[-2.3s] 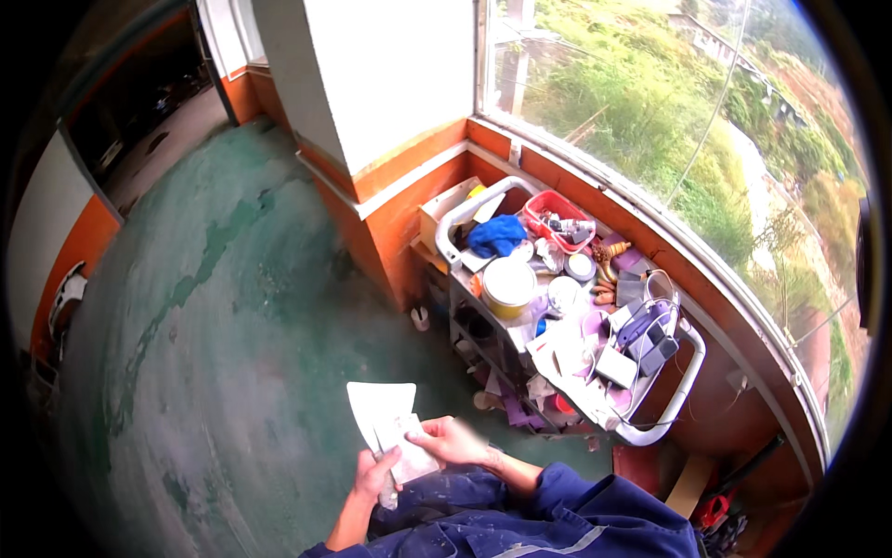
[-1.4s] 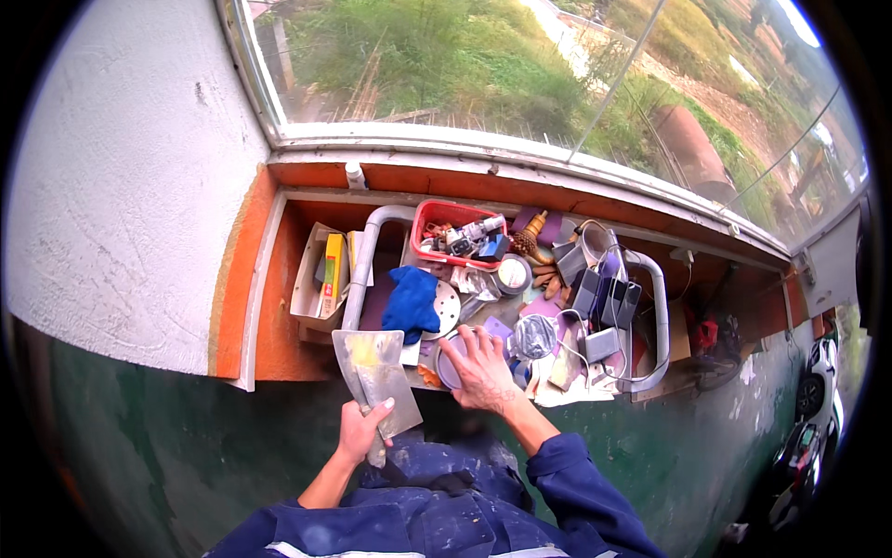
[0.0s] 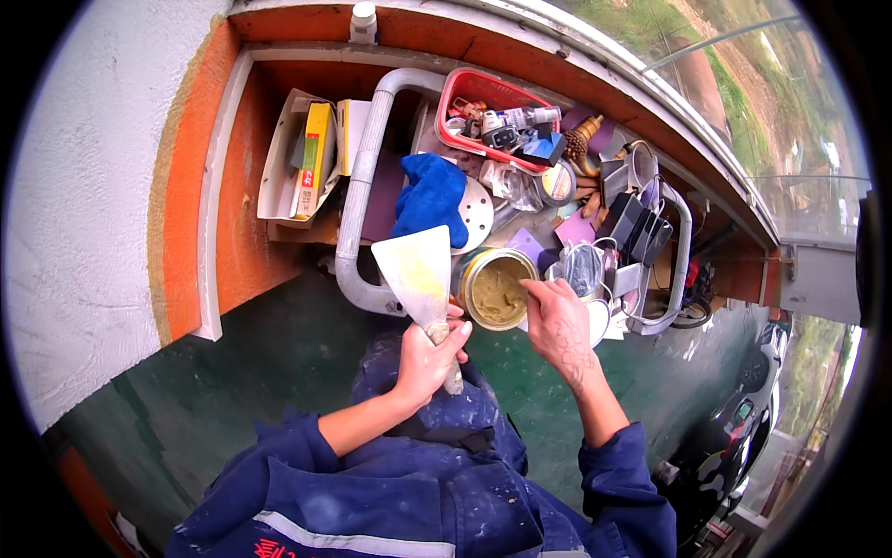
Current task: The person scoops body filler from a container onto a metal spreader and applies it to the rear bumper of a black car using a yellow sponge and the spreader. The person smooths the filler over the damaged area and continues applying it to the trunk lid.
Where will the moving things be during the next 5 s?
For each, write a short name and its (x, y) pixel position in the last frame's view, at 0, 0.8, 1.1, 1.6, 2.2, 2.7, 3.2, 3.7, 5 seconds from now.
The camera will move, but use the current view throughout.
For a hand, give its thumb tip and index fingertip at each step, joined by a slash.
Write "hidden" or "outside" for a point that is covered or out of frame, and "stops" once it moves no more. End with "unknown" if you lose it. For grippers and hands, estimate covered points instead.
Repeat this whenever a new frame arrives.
wide putty knife with handle: (420, 279) (436, 302) (435, 304) (430, 304) (423, 267) (412, 280) (492, 288) (550, 333) (542, 413)
rectangular metal scraper: (527, 289) (511, 289) (512, 288) (523, 297) (511, 296) (526, 294) (630, 339) (640, 375) (608, 417)
left hand: (467, 328)/(459, 315) (484, 345)/(477, 322) (484, 347)/(477, 324) (475, 350)/(472, 329) (441, 313)/(434, 307) (434, 329)/(425, 324) (473, 339)/(473, 313) (527, 389)/(534, 362) (521, 457)/(558, 413)
right hand: (532, 302)/(528, 291) (516, 298)/(519, 291) (515, 296)/(519, 288) (525, 297)/(528, 293) (527, 309)/(522, 294) (531, 299)/(529, 287) (633, 357)/(635, 341) (634, 396)/(645, 384) (641, 420)/(619, 392)

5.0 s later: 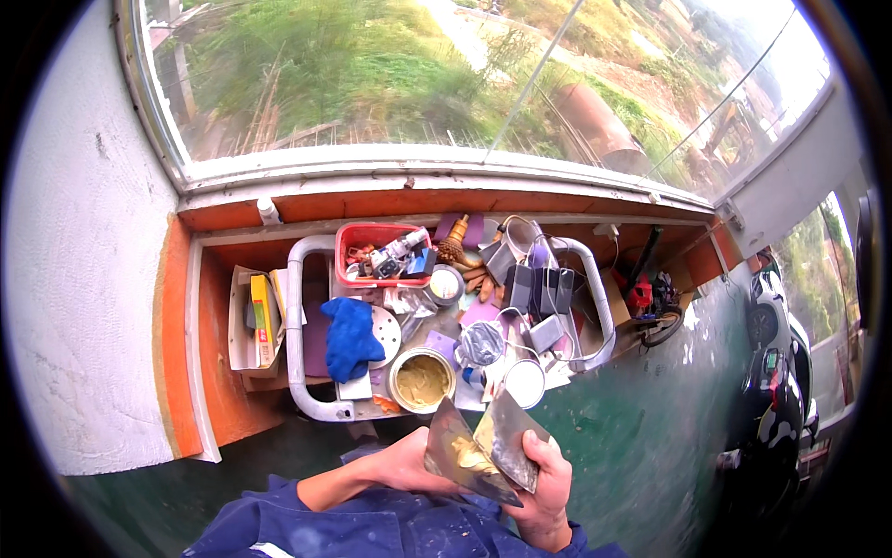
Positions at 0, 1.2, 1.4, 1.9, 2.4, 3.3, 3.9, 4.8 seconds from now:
wide putty knife with handle: (463, 453) (314, 382) (314, 381) (374, 394) (613, 452) (736, 400) (752, 369) (764, 328)
rectangular metal scraper: (510, 437) (364, 416) (367, 413) (424, 432) (610, 480) (731, 420) (750, 385) (763, 338)
round white can lid: (523, 384) (426, 388) (430, 378) (480, 390) (608, 456) hidden hidden hidden
left hand: (459, 492)/(480, 451) (349, 419)/(343, 425) (352, 419)/(344, 424) (409, 438)/(398, 442) (604, 487)/(594, 493) (730, 415)/(729, 416) (749, 381)/(750, 381) (763, 334)/(763, 333)
right hand: (543, 429)/(511, 414) (405, 415)/(442, 369) (396, 403)/(433, 360) (399, 394)/(417, 365) (504, 524)/(505, 523) (640, 446)/(635, 448) (674, 429)/(672, 430) (721, 377)/(719, 379)

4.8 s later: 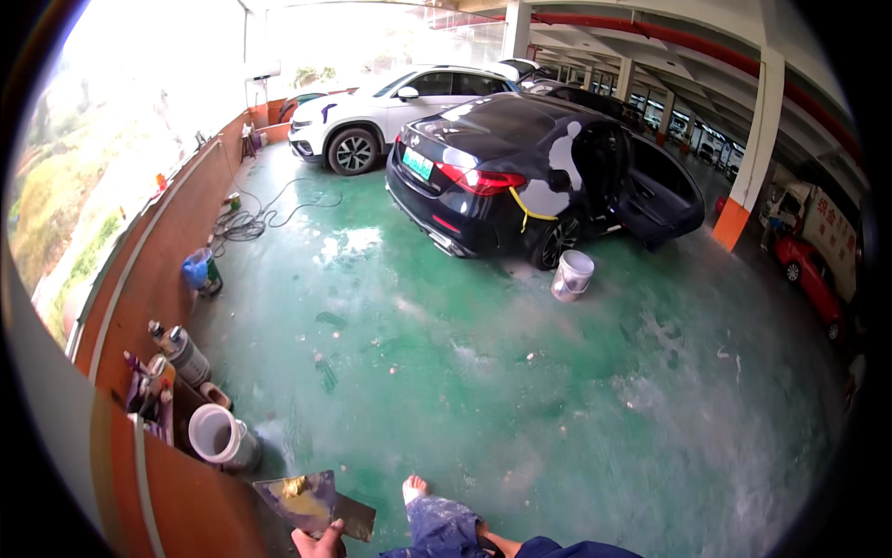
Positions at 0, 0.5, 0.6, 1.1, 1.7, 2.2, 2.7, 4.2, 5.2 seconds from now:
wide putty knife with handle: (301, 501) (243, 321) (244, 293) (270, 186) (273, 162) (296, 133) (322, 117) (402, 109) (399, 107)
rectangular metal scraper: (353, 518) (277, 332) (272, 303) (285, 194) (286, 167) (305, 137) (328, 120) (393, 111) (392, 107)
yellow plastic spreader: hidden hidden hidden hidden hidden (347, 197) hidden (363, 153) (390, 97)
left hand: (332, 528)/(331, 555) (264, 339)/(261, 355) (258, 310)/(253, 322) (276, 194)/(268, 199) (278, 166)/(276, 168) (300, 137)/(297, 138) (324, 119)/(321, 120) (393, 110)/(390, 110) (394, 106)/(394, 107)
right hand: (451, 512)/(457, 511) (432, 407)/(438, 409) (419, 386)/(426, 389) (346, 288)/(352, 293) (348, 240)/(352, 243) (346, 193)/(348, 199) (353, 176)/(353, 178) (364, 153)/(363, 154) (390, 98)/(390, 95)

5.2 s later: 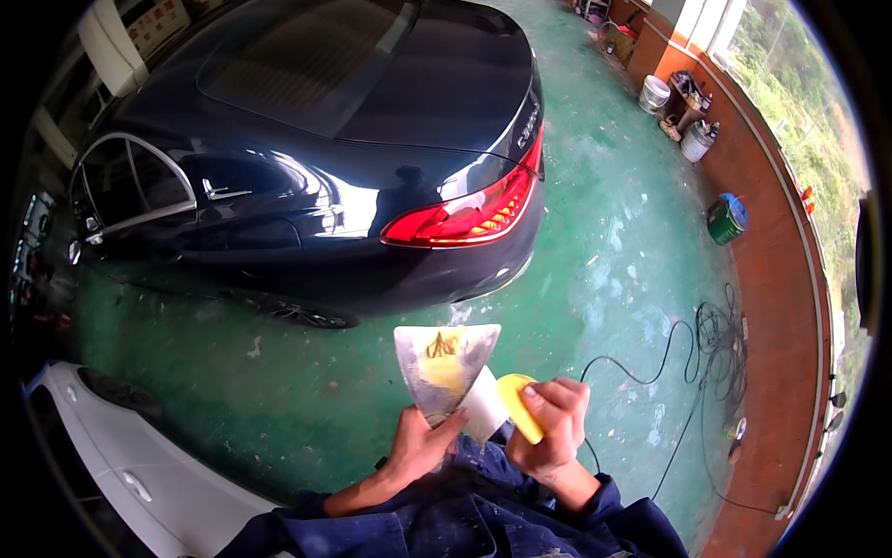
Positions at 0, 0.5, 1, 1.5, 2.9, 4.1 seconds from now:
wide putty knife with handle: (443, 367) (461, 359) (473, 351) (402, 313) (337, 293) (328, 306)
rectangular metal scraper: (482, 406) (507, 373) (471, 358) (438, 343) (376, 308) (367, 313)
yellow plastic spreader: (520, 406) (481, 399) (491, 392) (573, 339) (527, 267) (516, 269)
left hand: (465, 413)/(464, 412) (483, 414)/(482, 397) (491, 402)/(497, 380) (427, 350)/(425, 355) (369, 314)/(360, 306) (358, 321)/(347, 308)
right hand: (520, 398)/(530, 390) (477, 408)/(488, 390) (486, 416)/(494, 383) (566, 344)/(569, 333) (528, 270)/(530, 263) (518, 273)/(517, 264)

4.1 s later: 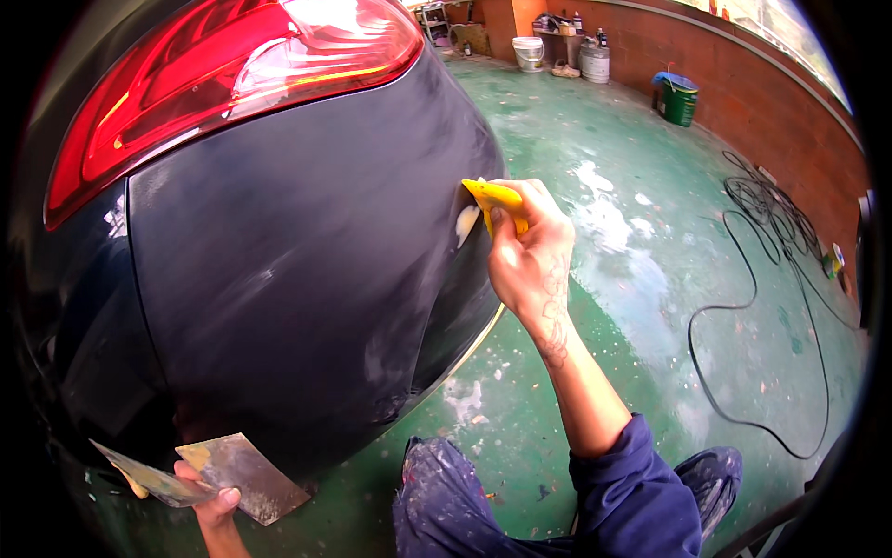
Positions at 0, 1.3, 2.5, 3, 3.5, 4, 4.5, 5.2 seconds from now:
wide putty knife with handle: (151, 477) (147, 472) (147, 465) (303, 509) (298, 515) (294, 516) (310, 511) (327, 514)
rectangular metal scraper: (247, 477) (241, 472) (242, 468) (381, 531) (379, 534) (372, 533) (385, 531) (402, 537)
yellow plastic spreader: (496, 202) (524, 190) (468, 292) (512, 189) (468, 327) (499, 178) (425, 316) (529, 235)
left hand: (230, 499)/(202, 476) (224, 492)/(198, 468) (231, 490)/(201, 463) outside/(333, 526) outside/(342, 540) outside/(351, 543) (371, 554)/(363, 543) (386, 553)/(375, 540)
right hand: (507, 211)/(490, 187) (528, 199)/(520, 173) (477, 297)/(460, 277) (516, 199)/(510, 174) (469, 327)/(466, 312) (512, 191)/(498, 163) (448, 324)/(430, 302) (527, 242)/(525, 222)

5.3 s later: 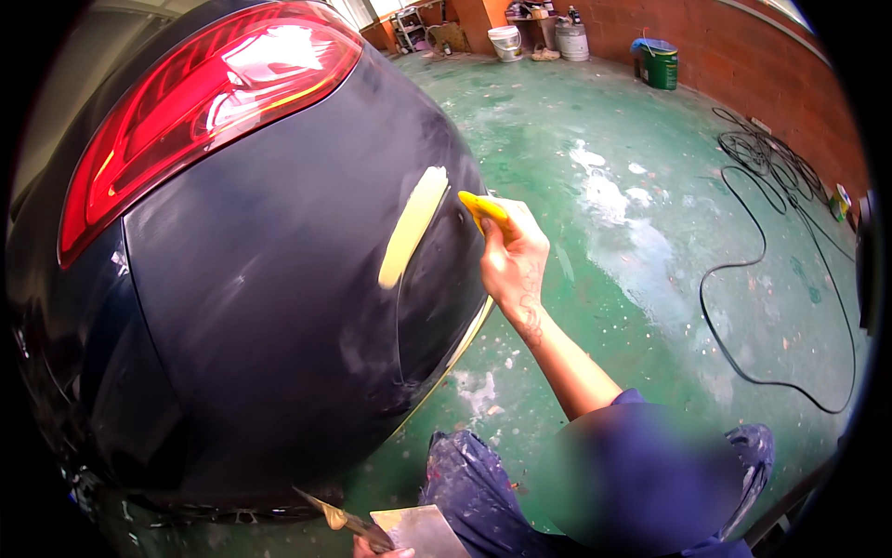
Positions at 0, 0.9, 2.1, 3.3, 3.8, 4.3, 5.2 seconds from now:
wide putty knife with handle: (343, 518) (336, 510) (347, 521) (346, 516) (398, 477) (429, 437) (355, 483)
rectangular metal scraper: (418, 534) (416, 531) (429, 538) (433, 536) (460, 498) (481, 468) (421, 496)
yellow plastic spreader: (484, 209) (487, 259) (452, 309) (450, 326) (525, 357) (513, 412) (492, 361)
left hand: (401, 551)/(390, 537) (398, 553)/(382, 531) outside (422, 557)/outside (441, 518)/(442, 528) (462, 474)/(462, 483) (410, 506)/(400, 497)
right hand: (491, 220)/(483, 199) (482, 266)/(478, 249) (465, 328)/(464, 297) (460, 339)/(455, 314) (521, 359)/(522, 346) (510, 429)/(509, 403) (491, 366)/(489, 352)

